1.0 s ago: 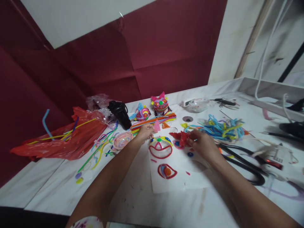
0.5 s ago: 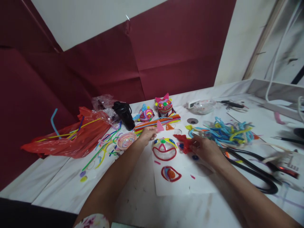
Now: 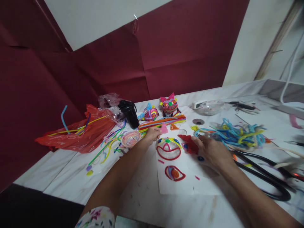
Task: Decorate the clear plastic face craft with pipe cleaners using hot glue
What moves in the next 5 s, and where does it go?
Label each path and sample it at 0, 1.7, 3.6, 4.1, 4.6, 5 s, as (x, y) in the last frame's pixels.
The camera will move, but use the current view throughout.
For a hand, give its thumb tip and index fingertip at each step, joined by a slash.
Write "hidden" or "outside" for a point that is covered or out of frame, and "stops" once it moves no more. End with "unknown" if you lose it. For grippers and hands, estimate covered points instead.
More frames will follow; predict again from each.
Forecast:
right hand: (194, 138)/(198, 145) (195, 140)/(193, 144) (195, 178)/(188, 178) (171, 121)/(166, 121) (166, 125)/(164, 125) (166, 125)/(164, 125)

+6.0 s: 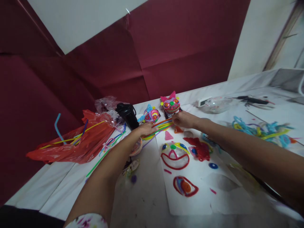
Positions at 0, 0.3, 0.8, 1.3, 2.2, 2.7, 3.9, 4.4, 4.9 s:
left hand: (156, 131)/(155, 128) (153, 131)/(155, 125) (152, 129)/(154, 125) (153, 129)/(155, 124) (152, 130)/(154, 125) (152, 130)/(154, 124) (156, 124)/(154, 121) (154, 125)/(154, 124) unknown
right hand: (176, 122)/(174, 124) (181, 121)/(178, 124) (176, 121)/(172, 121) (176, 120)/(174, 121) (175, 130)/(176, 132) (177, 134)/(176, 136) (170, 117)/(169, 117) (172, 115)/(168, 113) (169, 122)/(168, 121)

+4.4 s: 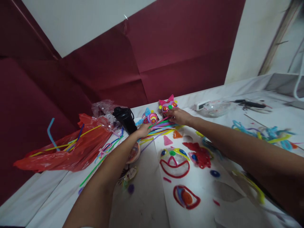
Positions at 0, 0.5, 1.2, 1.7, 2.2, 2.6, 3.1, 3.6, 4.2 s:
right hand: (171, 119)/(167, 117) (168, 126)/(167, 125) (167, 125)/(164, 122) (174, 126)/(170, 129) (189, 134)/(185, 137) (196, 149)/(190, 144) (180, 134)/(184, 136) (178, 131)/(179, 132) (168, 128)/(163, 130)

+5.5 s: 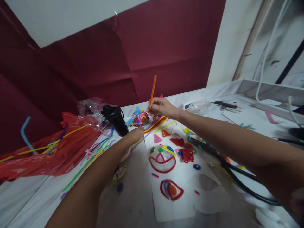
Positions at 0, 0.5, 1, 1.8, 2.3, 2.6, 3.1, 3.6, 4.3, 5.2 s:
bundle of multicolored pipe cleaners: (152, 127) (146, 131) stops
orange pipe cleaner: (151, 101) (169, 90) (191, 110) (218, 151) (205, 123) (182, 117) (178, 118) (183, 113) (193, 112) (173, 117)
left hand: (146, 134)/(145, 130) (141, 117)/(143, 116) (146, 112)/(151, 110) (160, 138)/(161, 138) (162, 124)/(164, 127) (162, 123)/(164, 126) (161, 127)/(163, 128) (164, 135)/(161, 135) (166, 134)/(165, 125) (161, 128)/(164, 125)
right hand: (148, 107)/(150, 107) (167, 89)/(170, 87) (178, 119)/(182, 115) (188, 154)/(185, 142) (176, 132)/(179, 134) (166, 132)/(171, 133) (165, 132)/(171, 133) (174, 125)/(174, 125) (183, 121)/(184, 121) (175, 119)/(173, 121)

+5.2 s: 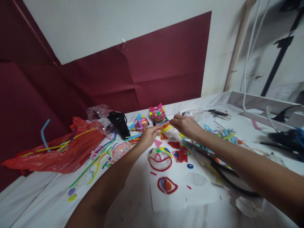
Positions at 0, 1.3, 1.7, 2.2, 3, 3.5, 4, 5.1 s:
orange pipe cleaner: (169, 122) (174, 138) (174, 142) (173, 136) (177, 136) (182, 136) (184, 136) (183, 139)
left hand: (159, 131)/(162, 129) (162, 134)/(163, 134) (162, 137)/(163, 138) (163, 128)/(161, 128) (164, 129)/(161, 132) (167, 133)/(162, 134) (166, 135)/(163, 132) (163, 134)/(166, 135)
right hand: (171, 124)/(170, 125) (167, 128)/(168, 132) (162, 133)/(165, 135) (161, 128)/(166, 125) (163, 130)/(166, 125) (164, 126)/(167, 127) (163, 128)/(168, 127) (162, 128)/(168, 129)

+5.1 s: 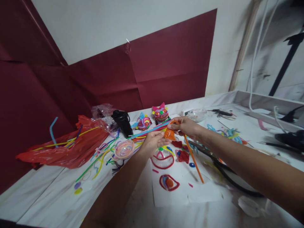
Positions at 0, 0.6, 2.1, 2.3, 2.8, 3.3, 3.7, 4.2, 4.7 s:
orange pipe cleaner: (185, 138) (185, 138) (175, 137) (174, 137) (172, 139) (169, 141) stops
left hand: (165, 132)/(168, 134) (168, 136)/(168, 136) (165, 132)/(164, 133) (165, 132)/(165, 132) (167, 133)/(166, 131) stops

